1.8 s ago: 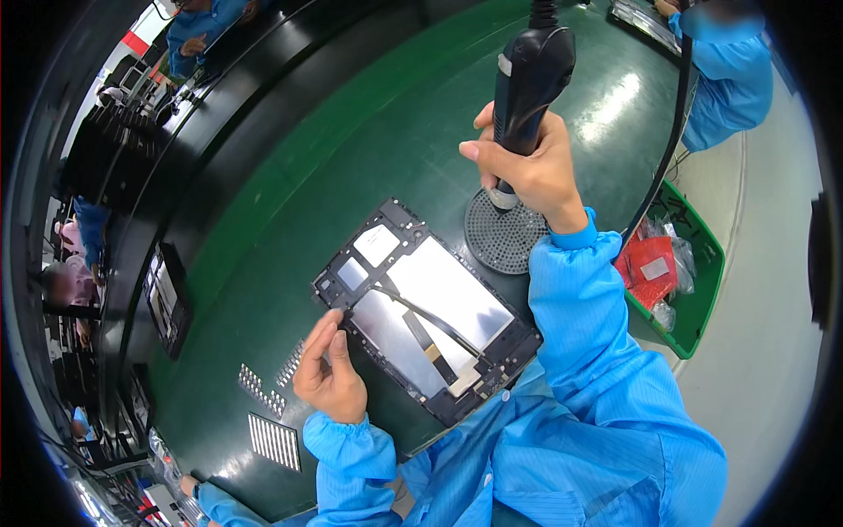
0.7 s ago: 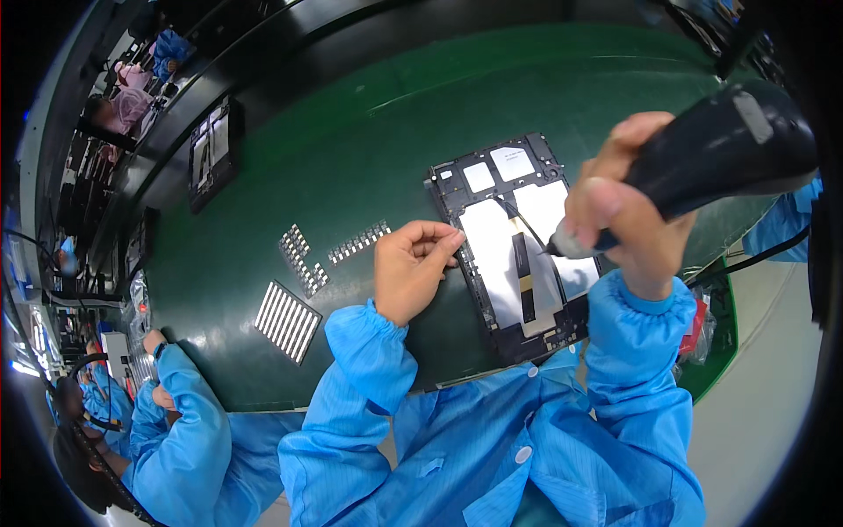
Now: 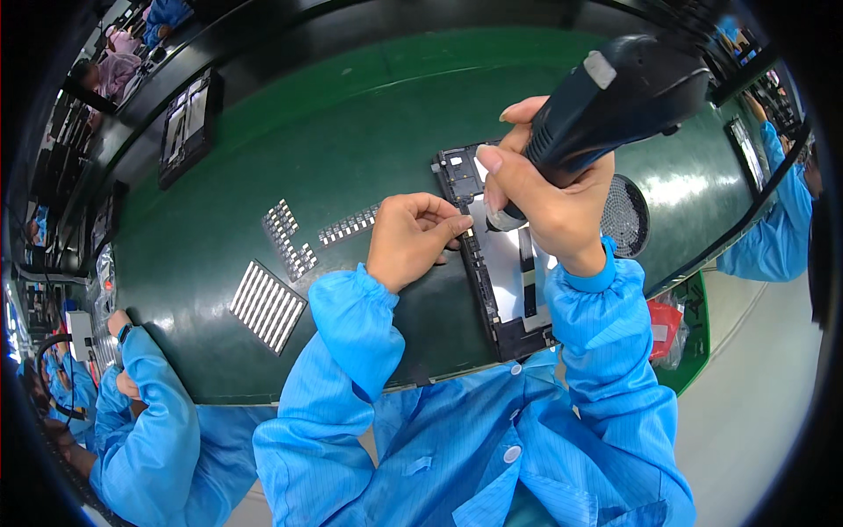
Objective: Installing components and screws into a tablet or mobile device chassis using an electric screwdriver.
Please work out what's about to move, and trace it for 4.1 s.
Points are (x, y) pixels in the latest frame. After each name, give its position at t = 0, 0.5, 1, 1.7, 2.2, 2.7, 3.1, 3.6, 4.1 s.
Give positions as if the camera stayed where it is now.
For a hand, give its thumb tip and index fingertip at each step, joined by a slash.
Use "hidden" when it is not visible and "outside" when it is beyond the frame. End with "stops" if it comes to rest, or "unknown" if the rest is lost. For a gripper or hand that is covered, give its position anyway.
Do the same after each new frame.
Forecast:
black electric screwdriver: (599, 116) (559, 111) (563, 133) (682, 151) (716, 172) (703, 166) (699, 167) (712, 159) (550, 86)
narrow strip of metal clips: (349, 225) (349, 225) (349, 225) (367, 227) (360, 231) (353, 233) (354, 236) (376, 224) (356, 205)
left hand: (468, 221)/(458, 221) (462, 223)/(460, 224) (459, 220)/(457, 222) (342, 257)/(328, 236) (329, 253)/(317, 243) (323, 252)/(319, 241) (326, 254)/(320, 244) (350, 245)/(344, 239) (367, 205)/(362, 191)
right hand: (486, 156)/(501, 115) (454, 163)/(465, 124) (436, 197)/(448, 145) (550, 148)/(590, 102) (669, 158)/(679, 150) (649, 157)/(663, 150) (642, 159)/(657, 148) (605, 171)/(626, 106) (440, 142)/(456, 111)

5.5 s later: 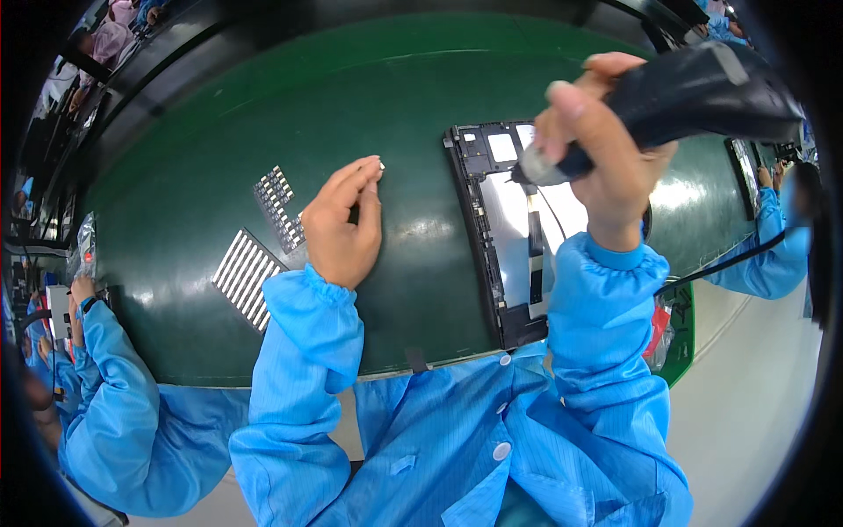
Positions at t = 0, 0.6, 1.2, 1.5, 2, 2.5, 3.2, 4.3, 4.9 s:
black electric screwdriver: (665, 108) (696, 149) (610, 128) (609, 126) (625, 101) (645, 104) (604, 95) (608, 97) (589, 103)
black tablet chassis with silver panel: (520, 231) (517, 147) outside outside stops
left hand: (365, 185)/(376, 166) (505, 258)/(520, 232) (365, 54)/(366, 40) (468, 124)/(468, 114) (490, 207)/(514, 191) (517, 211)/(534, 182) (508, 211)/(517, 196) (498, 204)/(511, 190) (491, 207)/(512, 191)
right hand: (559, 94)/(577, 61) (634, 136)/(648, 120) (557, 142)/(569, 126) (559, 145)/(573, 125) (556, 133)/(581, 108) (577, 138)/(587, 126) (521, 157)/(528, 140) (523, 151)/(529, 139) (507, 166)/(512, 152)

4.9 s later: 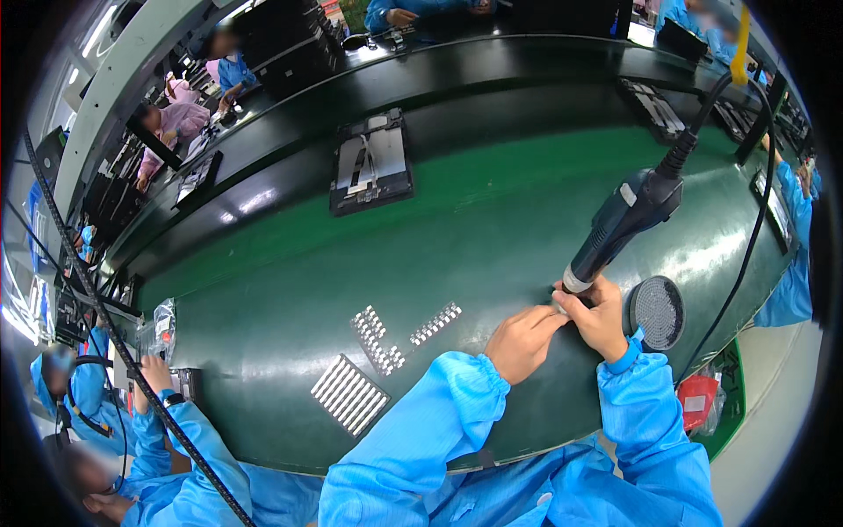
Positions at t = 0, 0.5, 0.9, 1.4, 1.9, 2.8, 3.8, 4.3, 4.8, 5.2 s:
black electric screwdriver: (622, 224) (610, 236) (638, 208) (617, 223) (606, 220) (596, 231) (589, 231) (573, 224) (561, 221) (589, 194)
left hand: (547, 331)/(564, 317) (542, 330)/(559, 312) (547, 326)/(561, 313) (546, 330)/(557, 312) (544, 328)/(555, 311) (543, 329)/(555, 314) (543, 326)/(553, 311) stops
right hand: (559, 295)/(563, 281) (553, 296)/(563, 286) (568, 281)/(578, 262) (555, 296)/(564, 278) (553, 295)/(558, 280) (557, 291)/(566, 273) (554, 295)/(559, 278) (553, 293)/(559, 278) (554, 290)/(561, 273) (556, 283)/(565, 266)

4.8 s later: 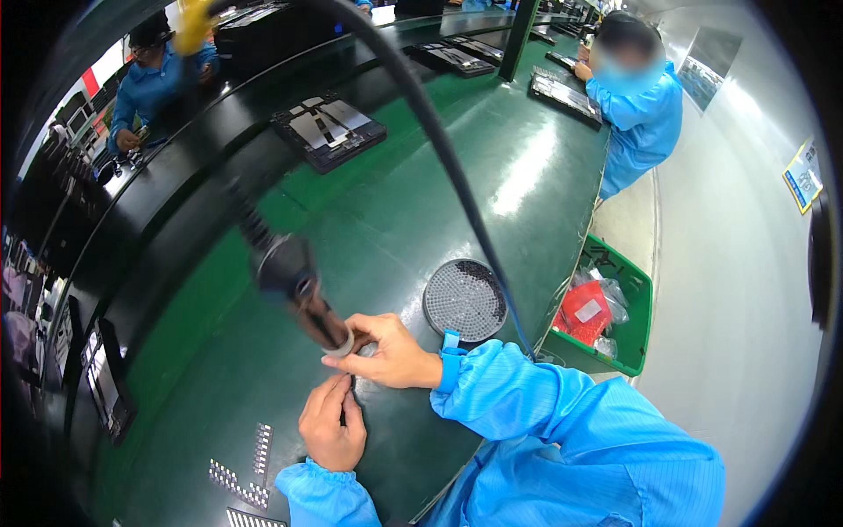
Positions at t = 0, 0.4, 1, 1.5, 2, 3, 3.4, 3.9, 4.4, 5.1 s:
black electric screwdriver: (300, 290) (314, 242) (306, 259) (297, 269) (292, 275) (306, 280) (304, 282) (287, 280) (286, 283) (306, 239)
right hand: (332, 361)/(333, 337) (330, 354)/(333, 327) (330, 361)/(333, 339) (332, 360)/(332, 343) (335, 359)/(331, 340) (336, 364)/(338, 349) (336, 364)/(339, 350) (333, 363)/(341, 353) (333, 362)/(339, 352) (284, 295)/(301, 258)

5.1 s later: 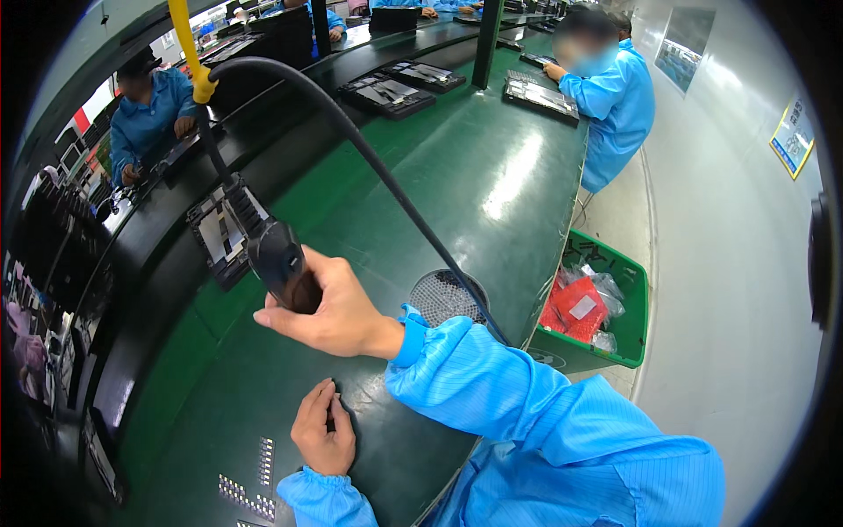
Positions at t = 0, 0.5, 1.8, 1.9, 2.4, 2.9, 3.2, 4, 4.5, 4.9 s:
black electric screwdriver: (282, 263) (333, 285) (303, 339) (319, 304) (471, 201) (454, 201) (444, 205) (401, 270) (276, 338) (256, 352)
black tablet chassis with silver panel: (229, 233) (229, 233) (261, 292) (260, 324) (364, 396) stops
left hand: (333, 401)/(331, 388) (341, 404)/(339, 385) (277, 365)/(254, 335) (294, 395)/(269, 367) (373, 457)/(321, 430) (319, 424)/(280, 396) (310, 418)/(306, 407) (317, 427)/(314, 423) (313, 411)/(312, 410) (313, 409)/(307, 404)
right hand: (266, 316)/(278, 281) (303, 356)/(293, 323) (317, 385)/(320, 362) (331, 373)/(337, 350) (416, 244)/(427, 227) (401, 243)/(412, 223) (396, 246)/(407, 224) (352, 325)/(349, 279) (250, 416)/(237, 384) (237, 420)/(233, 393)

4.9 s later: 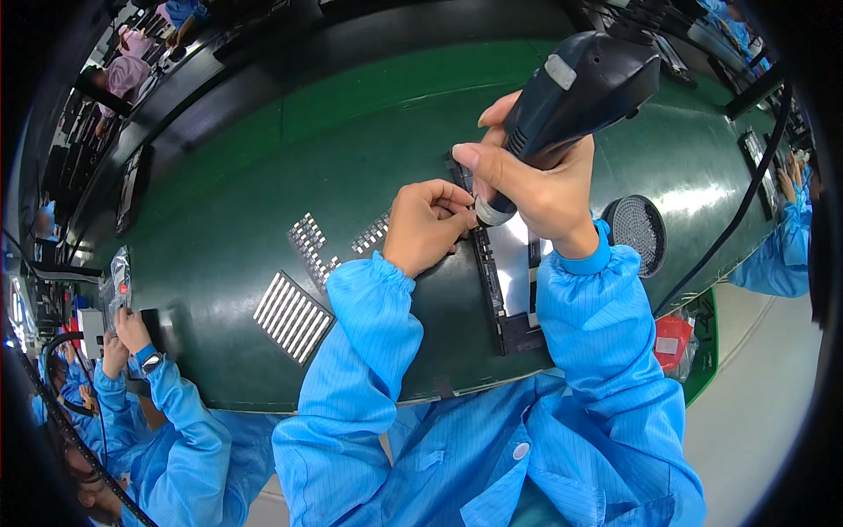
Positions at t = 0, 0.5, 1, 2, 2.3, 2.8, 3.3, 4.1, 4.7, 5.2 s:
black electric screwdriver: (566, 112) (565, 110) (557, 133) (715, 163) (707, 154) (714, 161) (653, 113) (544, 85) (528, 97) (622, 86)
narrow strip of metal clips: (371, 233) (371, 233) (371, 233) (393, 247) (396, 258) (394, 245) (404, 249) (391, 234) stops
left hand: (474, 216)/(469, 208) (474, 215)/(470, 208) (472, 213)/(467, 209) (381, 272)/(371, 251) (379, 276)/(369, 256) (371, 273)/(365, 254) (376, 257)/(373, 241) (393, 250)/(385, 250) (403, 279)/(411, 267) (532, 346)/(541, 317)
right hand: (463, 153)/(481, 127) (464, 156)/(481, 129) (450, 183)/(462, 144) (672, 148)/(680, 144) (663, 143)/(673, 140) (666, 146)/(674, 138) (531, 144)/(552, 98) (444, 132)/(464, 113) (431, 158)/(445, 128) (507, 117)/(524, 76)

